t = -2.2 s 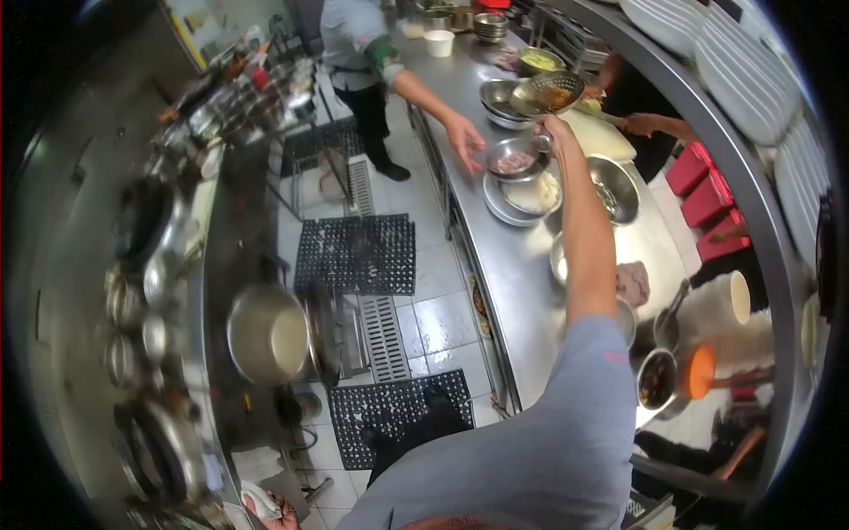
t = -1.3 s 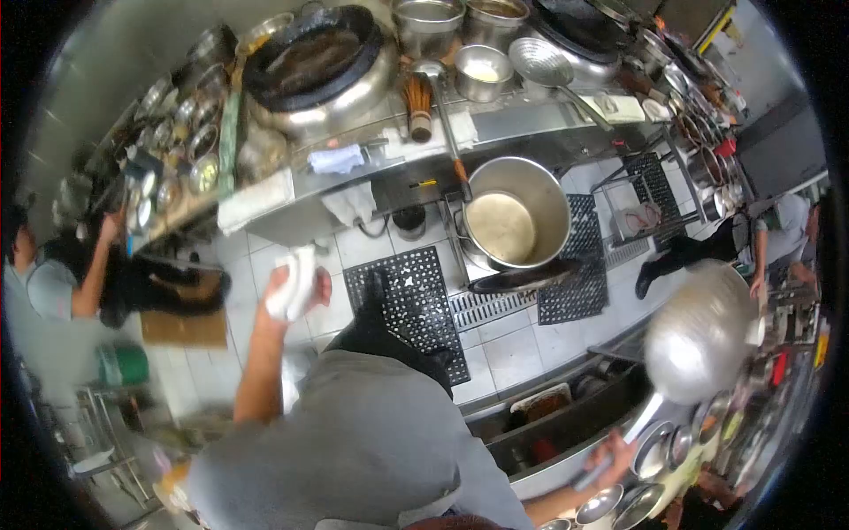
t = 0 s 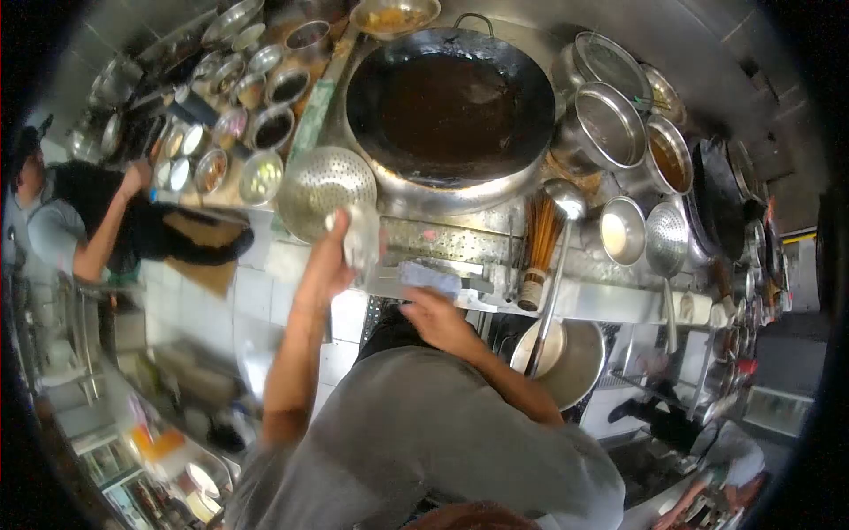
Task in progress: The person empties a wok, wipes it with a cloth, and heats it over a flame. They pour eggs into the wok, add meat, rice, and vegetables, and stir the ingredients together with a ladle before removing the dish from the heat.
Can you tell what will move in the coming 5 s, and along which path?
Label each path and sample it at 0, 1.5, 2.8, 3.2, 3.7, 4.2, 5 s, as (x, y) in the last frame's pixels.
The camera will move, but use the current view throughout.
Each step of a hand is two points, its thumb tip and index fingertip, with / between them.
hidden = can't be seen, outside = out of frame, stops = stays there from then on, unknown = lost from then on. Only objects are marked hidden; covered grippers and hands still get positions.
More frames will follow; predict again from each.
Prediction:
white cloth: (361, 241) (436, 193) (565, 102) (561, 107) (537, 113) (431, 192) (427, 179)
large black wok: (450, 106) (445, 105) (555, 20) (570, 21) (557, 21) (453, 98) (438, 97)
long steel ladle with wooden grip: (557, 265) (492, 48) outside (637, 8) (641, 8) (633, 86) (618, 106)
left hand: (339, 210)/(368, 213) (437, 174)/(443, 179) (569, 95)/(570, 100) (565, 97)/(557, 98) (537, 104)/(532, 103) (432, 177)/(438, 188) (425, 162)/(432, 166)
right hand: (409, 310)/(405, 291) (518, 62)/(527, 63) (636, 18)/(636, 19) (657, 28)/(657, 30) (671, 45)/(666, 46) (648, 95)/(645, 99) (680, 147)/(654, 143)

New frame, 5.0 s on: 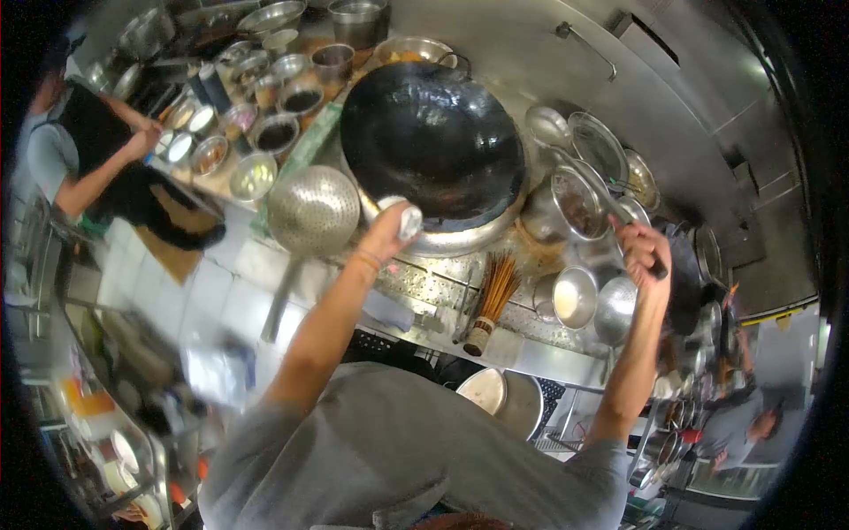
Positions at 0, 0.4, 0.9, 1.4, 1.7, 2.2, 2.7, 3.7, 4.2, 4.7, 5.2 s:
white cloth: (405, 216) (402, 218) (393, 217) (389, 205) (383, 208) (371, 221) (388, 205) hidden hidden hidden hidden
large black wok: (432, 146) (430, 155) (429, 155) (440, 138) (452, 143) (452, 158) (432, 156) stops
long steel ladle with wooden grip: (590, 183) (501, 232) (488, 166) (617, 215) (630, 232) (553, 237) (526, 220) (617, 164) (576, 169) (521, 230) (523, 319)
left hand: (407, 200)/(412, 205) (401, 202)/(408, 210) (393, 200)/(399, 212) (397, 196)/(401, 199) (387, 204)/(388, 193) (378, 219)/(374, 200) (393, 194)/(396, 201) (414, 230)/(408, 207) (418, 223)/(413, 218) (399, 225)/(408, 212) (375, 247)/(388, 234)
right hand: (637, 222)/(614, 217) (545, 315)/(541, 304) (474, 220)/(480, 207) (603, 311)/(615, 286) (610, 341)/(627, 315) (550, 337)/(567, 306) (521, 308)/(538, 286) (641, 171)/(642, 173) (631, 200)/(596, 197) (510, 337)/(526, 313) (507, 373)/(519, 362)

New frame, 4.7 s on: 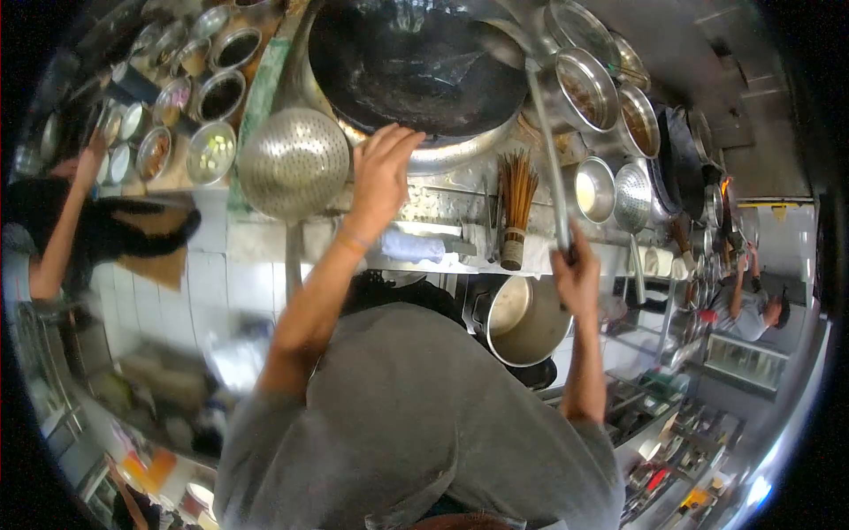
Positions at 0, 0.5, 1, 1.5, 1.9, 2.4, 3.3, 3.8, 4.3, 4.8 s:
white cloth: hidden hidden (336, 246) (336, 246) (336, 246) (336, 246) (302, 232) (411, 149) (376, 152) (390, 153)
large black wok: (418, 64) (418, 64) (418, 64) (418, 64) (418, 64) (418, 64) (418, 64) (422, 58) (402, 55) (424, 33)
long steel ladle with wooden grip: (544, 132) (551, 222) stops
bamboo wok brush: (515, 208) (515, 208) (557, 220) (397, 75) (414, 44) (398, 48) (381, 107) (503, 85) (551, 124) (546, 71)
left hand: (409, 154)/(417, 136) (391, 189)/(402, 169) (376, 288)/(372, 294) (478, 278)/(475, 284) (480, 277)/(475, 276) (344, 250)/(315, 232) (290, 226)/(314, 201) (409, 121)/(423, 135) (385, 140)/(393, 146) (406, 149)/(409, 149)
right hand: (557, 253)/(568, 224) (548, 283)/(558, 269) (578, 260)/(565, 253) (431, 86)/(428, 62) (431, 69)/(434, 46) (423, 77)/(426, 56) (423, 133)/(420, 106) (524, 143)/(540, 110) (552, 185)/(571, 162) (556, 120)/(572, 99)

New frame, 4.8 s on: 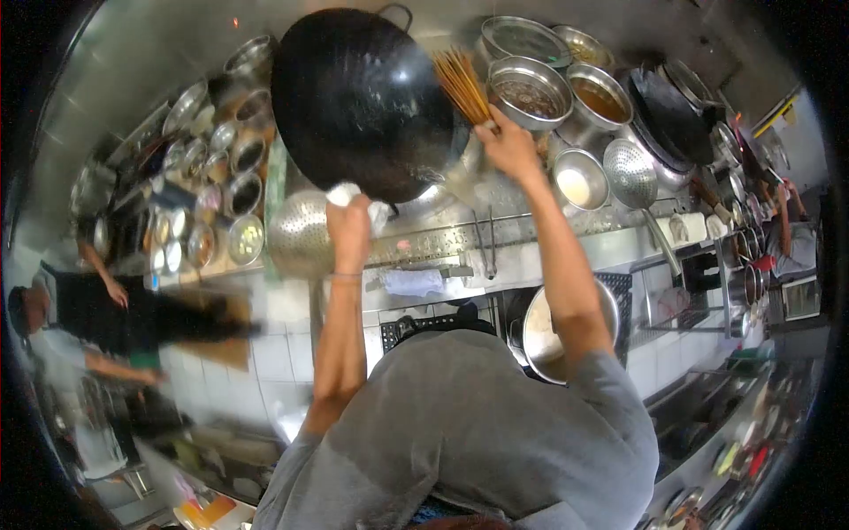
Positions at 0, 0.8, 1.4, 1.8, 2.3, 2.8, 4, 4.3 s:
white cloth: (361, 205) (353, 210) (360, 193) (360, 193) (362, 190) (359, 291) (354, 297) (354, 297)
large black wok: (363, 106) (367, 127) (369, 121) (369, 120) (375, 121) (380, 127) stops
bamboo wok brush: (466, 91) (493, 53) (386, 134) (371, 162) (439, 118) (520, 217) (516, 230) (516, 230)
small metal spoon: (480, 244) (480, 244) (480, 244) (480, 244) (480, 244) (480, 244) (474, 346) hidden
left hand: (363, 198)/(366, 198) (354, 201)/(360, 202) (360, 183)/(363, 185) (360, 182)/(365, 185) (360, 181)/(369, 183) (369, 301)/(348, 277) (457, 347)/(449, 359) (494, 344)/(493, 346)
right hand: (482, 128)/(493, 104) (494, 110)/(514, 88) (406, 136)/(402, 121) (402, 164)/(403, 144) (452, 129)/(458, 104) (527, 257)/(543, 239) (578, 328)/(593, 316) (529, 456)/(533, 454)

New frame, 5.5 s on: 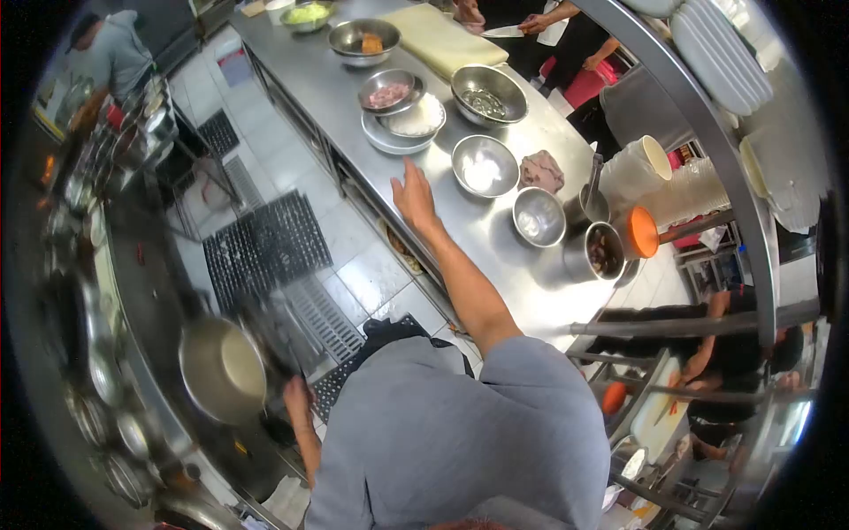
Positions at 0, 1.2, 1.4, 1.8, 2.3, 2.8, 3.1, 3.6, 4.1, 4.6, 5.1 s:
small metal spoon: hidden hidden hidden hidden hidden (356, 430) (293, 502) outside outside outside outside
steel bowl of white rice: (417, 118) (422, 168) (415, 175) (393, 139) (273, 317) outside outside outside outside outside outside
steel bowl of raw meat: (387, 93) (387, 93) (401, 131) (481, 143) (484, 233) (459, 382) hidden hidden hidden hidden hidden
steel bowl of green vegetables: (413, 95) (413, 95) (420, 136) (468, 177) (484, 256) hidden hidden hidden hidden hidden hidden
left hand: (296, 376)/(304, 386) (404, 181)/(403, 186) (407, 179)/(407, 181) (372, 165)/(374, 159) (265, 360)/(256, 338) outside outside outside outside outside outside
right hand: (394, 179)/(405, 161) (440, 160)/(446, 164) (425, 132)/(442, 140) (510, 165)/(511, 162) (513, 256)/(502, 262) (339, 437)/(342, 431) (311, 504)/(318, 498) outside outside outside outside

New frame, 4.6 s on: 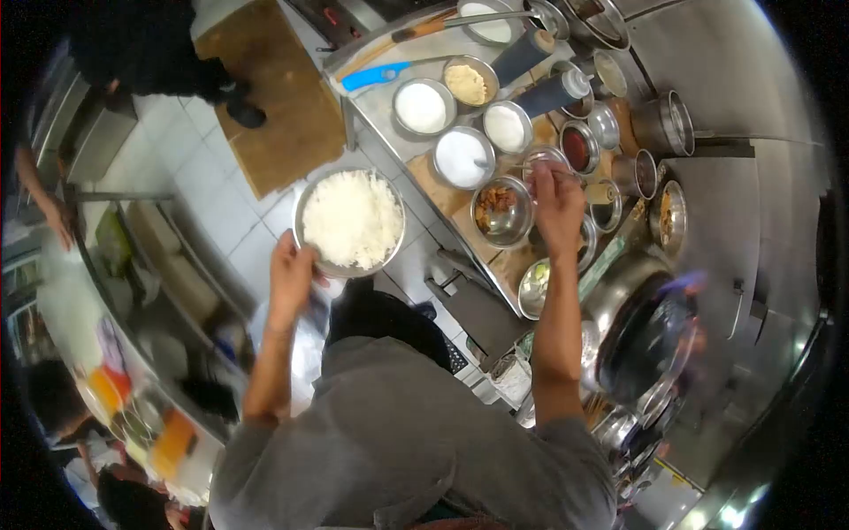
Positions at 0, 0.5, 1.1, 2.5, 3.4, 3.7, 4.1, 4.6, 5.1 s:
small metal spoon: (511, 170) (498, 162) (565, 184) (496, 91) (538, 112) (556, 112) hidden hidden hidden
steel bowl of white rice: (349, 221) (360, 173) (412, 182) (358, 155) (361, 133) (404, 105) (372, 191) (550, 358) (568, 349)
left hand: (311, 250)/(317, 242) (318, 207)/(323, 194) (372, 201)/(375, 193) (317, 187)/(322, 172) (320, 163)/(324, 149) (366, 129)/(371, 120) (326, 226)/(330, 209) (523, 366)/(525, 353) (553, 344)/(551, 344)
right hand: (541, 167)/(532, 169) (519, 166)/(507, 165) (570, 177)/(557, 168) (510, 91)/(497, 97) (537, 102)/(524, 100) (541, 100)/(531, 106) (490, 176)/(506, 162) (519, 448)/(508, 448) (581, 448)/(586, 450)

